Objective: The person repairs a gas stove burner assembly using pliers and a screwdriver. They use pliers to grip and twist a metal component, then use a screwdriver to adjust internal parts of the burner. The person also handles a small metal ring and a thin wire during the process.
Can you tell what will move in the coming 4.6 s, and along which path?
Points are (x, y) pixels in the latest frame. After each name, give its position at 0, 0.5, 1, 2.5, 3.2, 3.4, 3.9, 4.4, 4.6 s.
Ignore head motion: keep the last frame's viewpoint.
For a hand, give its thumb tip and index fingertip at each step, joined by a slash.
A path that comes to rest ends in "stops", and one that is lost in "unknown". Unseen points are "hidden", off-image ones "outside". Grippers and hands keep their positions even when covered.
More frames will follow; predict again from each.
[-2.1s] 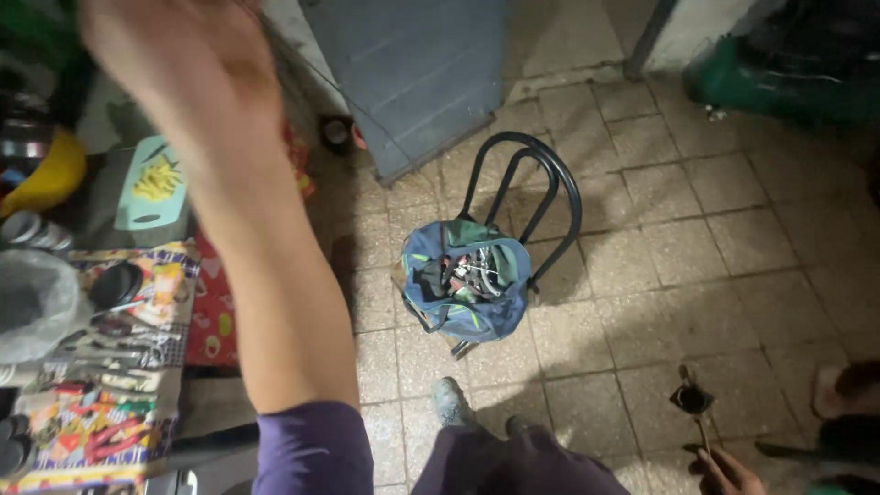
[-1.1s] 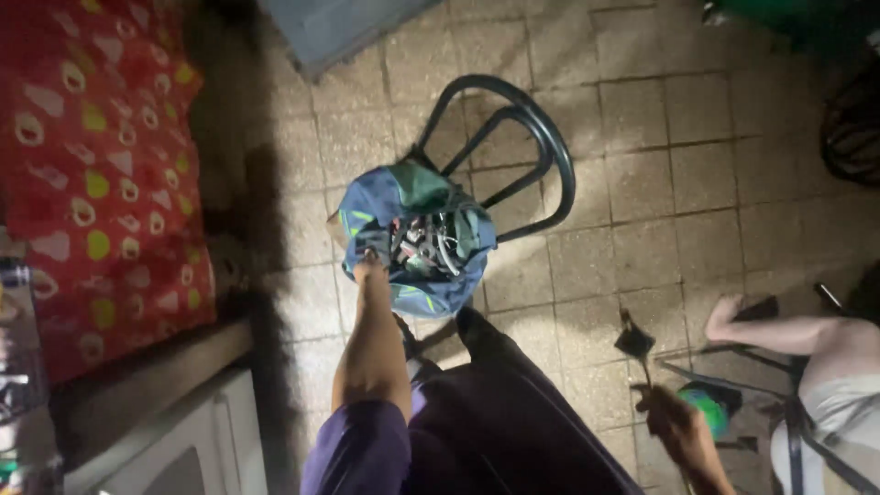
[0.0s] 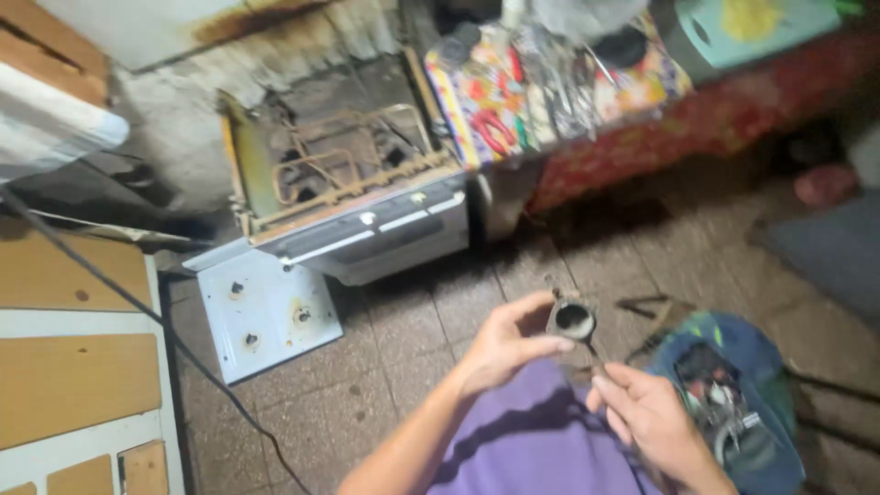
metal burner cup with copper tube: (572, 320) (459, 233) (432, 178) (336, 185) (340, 170) (325, 159) (295, 162) stops
left hand: (572, 347)/(576, 297) (461, 232)/(443, 221) (427, 149)/(414, 148) (297, 117)/(317, 125) (325, 147)/(321, 142) (328, 148)/(322, 141) (323, 176)/(304, 140) (284, 163)/(300, 169) (281, 156)/(319, 175)
right hand: (597, 378)/(587, 391) (520, 276)/(499, 288) (501, 214)/(483, 236) (414, 243)/(401, 267) (397, 207)/(383, 236) (373, 180)/(367, 197) (393, 142)/(395, 140) (505, 90)/(507, 84) (496, 82)/(494, 72)

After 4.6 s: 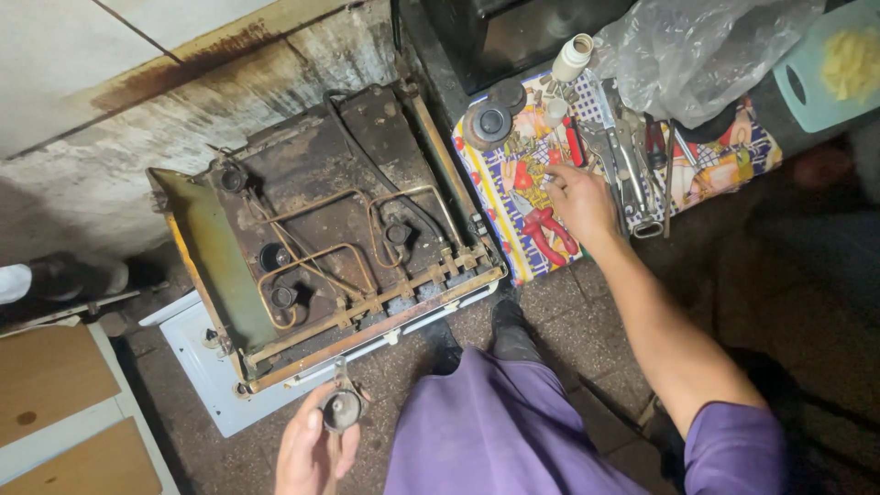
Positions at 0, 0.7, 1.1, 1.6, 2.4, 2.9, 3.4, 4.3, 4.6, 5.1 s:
metal burner cup with copper tube: (340, 408) (398, 387) (412, 385) (411, 394) (400, 401) (397, 393) (403, 384) (423, 383) (419, 401) (403, 391)
left hand: (318, 414)/(363, 397) (377, 382)/(411, 377) (394, 381)/(415, 371) (396, 385)/(419, 374) (386, 391)/(410, 372) (377, 390)/(399, 364) (393, 389)/(406, 367) (408, 384)/(428, 362) (395, 392)/(428, 372) (380, 397)/(405, 367)
right hand: (550, 185)/(544, 168) (543, 183)/(534, 180) (414, 392)/(409, 390) (400, 400)/(405, 398) (369, 421)/(410, 414) (374, 427)/(416, 407) (402, 390)/(423, 397) (411, 394)/(427, 393) (486, 338)/(484, 327) (534, 223)/(566, 183)

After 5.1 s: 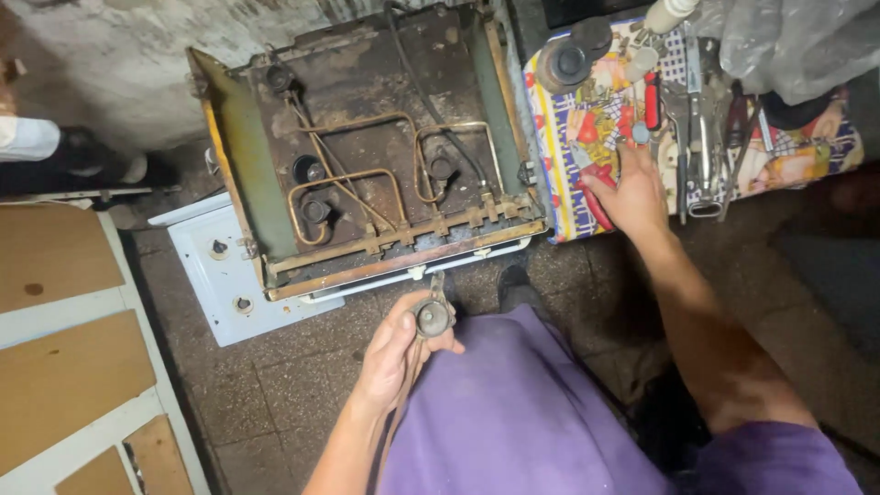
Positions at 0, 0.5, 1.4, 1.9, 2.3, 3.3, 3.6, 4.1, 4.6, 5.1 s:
metal burner cup with copper tube: (432, 318) (403, 314) (410, 338) (414, 350) (426, 368) (434, 358) (438, 353) (432, 350) stops
red-handled pliers: (594, 182) (584, 207) (447, 319) (453, 340) (465, 362) (484, 366) (482, 362) (478, 354) (465, 339) (460, 345)
left hand: (410, 318)/(436, 296) (389, 319)/(407, 295) (391, 337)/(414, 322) (383, 338)/(422, 331) (402, 356)/(427, 351) (429, 364)/(434, 348) (425, 356)/(438, 343) (409, 336)/(439, 336) stops
right hand: (579, 178)/(619, 143) (583, 234)/(571, 201) (460, 329)/(433, 311) (450, 340)/(447, 336) (477, 383)/(463, 359) (475, 386)/(481, 388) (472, 379)/(481, 387) (471, 382)/(486, 383) (474, 343)/(459, 327) (467, 344)/(461, 339)

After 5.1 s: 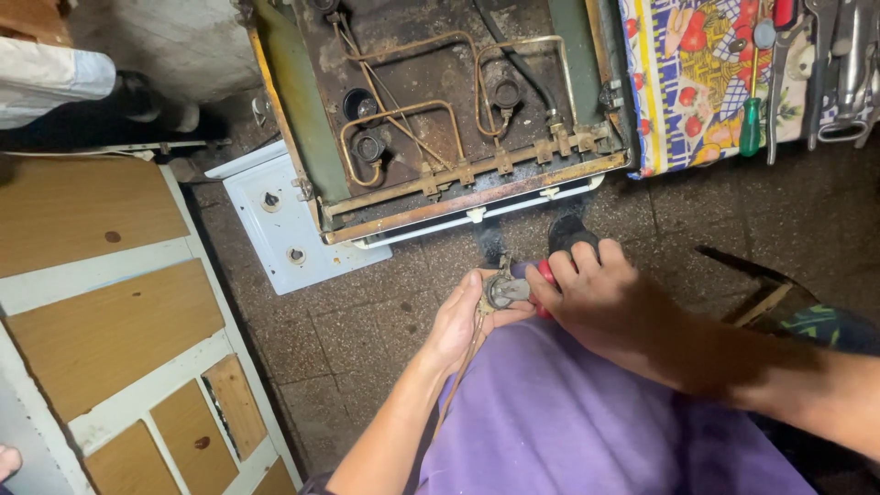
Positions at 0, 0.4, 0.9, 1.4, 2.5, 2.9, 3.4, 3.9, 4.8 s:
metal burner cup with copper tube: (498, 290) (501, 292) (502, 294) (496, 292) (488, 272) (489, 275) (495, 276) (502, 285) (511, 298)
red-handled pliers: (545, 283) (543, 286) (540, 286) (548, 285) (544, 273) (545, 277) (547, 278) (547, 286) (552, 315)
left hand: (474, 273)/(505, 278) (479, 274)/(508, 280) (485, 278)/(507, 272) (478, 275)/(503, 265) (462, 258)/(495, 247) (463, 261)/(496, 249) (471, 263)/(501, 252) (481, 275)/(506, 260) (501, 289)/(522, 276)
right hand: (552, 283)/(545, 277) (541, 299)/(537, 278) (547, 311)/(534, 280) (544, 299)/(544, 280) (548, 282)/(534, 267) (551, 285)/(536, 270) (537, 286)/(532, 267) (536, 299)/(539, 275) (556, 329)/(552, 301)

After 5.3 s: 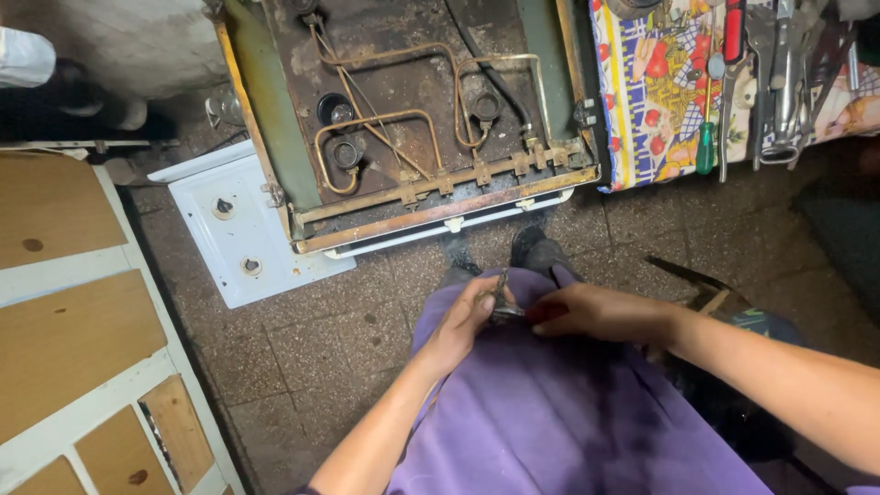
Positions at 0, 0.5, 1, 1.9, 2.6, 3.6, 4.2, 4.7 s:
metal burner cup with copper tube: (496, 307) (491, 290) (488, 286) (476, 289) (475, 315) (473, 317) (464, 309) (456, 301)
red-handled pliers: (542, 313) (539, 295) (538, 290) (509, 298) (510, 309) (505, 317) (511, 307) (505, 303)
left hand: (492, 297)/(508, 280) (478, 278)/(499, 266) (478, 273)/(499, 262) (459, 275)/(485, 265) (458, 293)/(482, 290) (451, 297)/(480, 294) (440, 292)/(475, 281) (430, 289)/(465, 270)
right hand: (526, 327)/(521, 324) (532, 316)/(545, 324) (527, 310)/(543, 319) (520, 295)/(517, 277) (510, 316)/(510, 297) (506, 324)/(508, 300) (522, 318)/(506, 294) (516, 318)/(500, 290)

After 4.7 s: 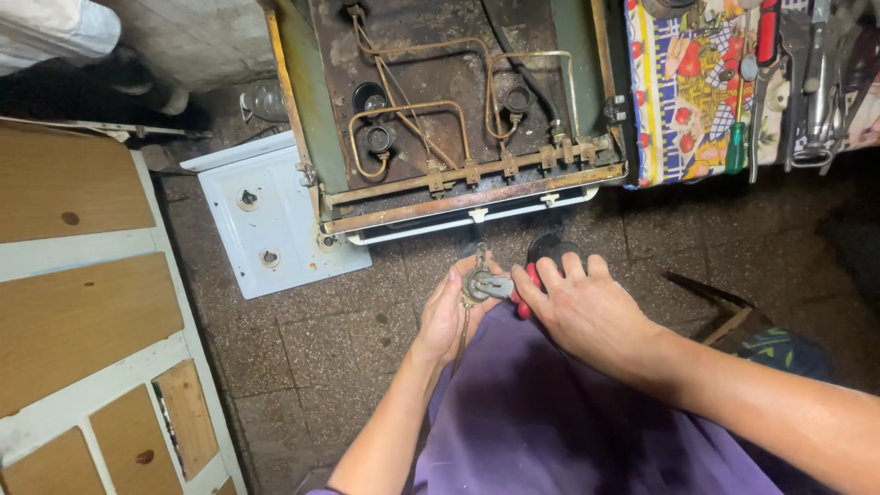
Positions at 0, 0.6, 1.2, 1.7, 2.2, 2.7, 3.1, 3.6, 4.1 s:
metal burner cup with copper tube: (477, 285) (483, 288) (494, 295) (497, 307) (508, 296) (506, 276) (521, 236) (667, 119) (690, 74)
red-handled pliers: (527, 286) (524, 288) (522, 299) (532, 314) (549, 299) (563, 278) (619, 274) (754, 188) (813, 129)
left hand: (453, 271)/(487, 255) (463, 272)/(490, 259) (474, 284)/(492, 275) (486, 294)/(502, 285) (497, 287)/(513, 277) (493, 255)/(520, 248) (548, 251)/(543, 209) (684, 138)/(679, 110) (702, 62)/(679, 69)
right hand: (538, 301)/(523, 273) (525, 303)/(521, 274) (527, 305)/(527, 282) (539, 332)/(538, 323) (542, 317)/(548, 323) (556, 301)/(557, 300) (599, 300)/(583, 259) (716, 211)/(701, 189) (762, 159)/(764, 132)

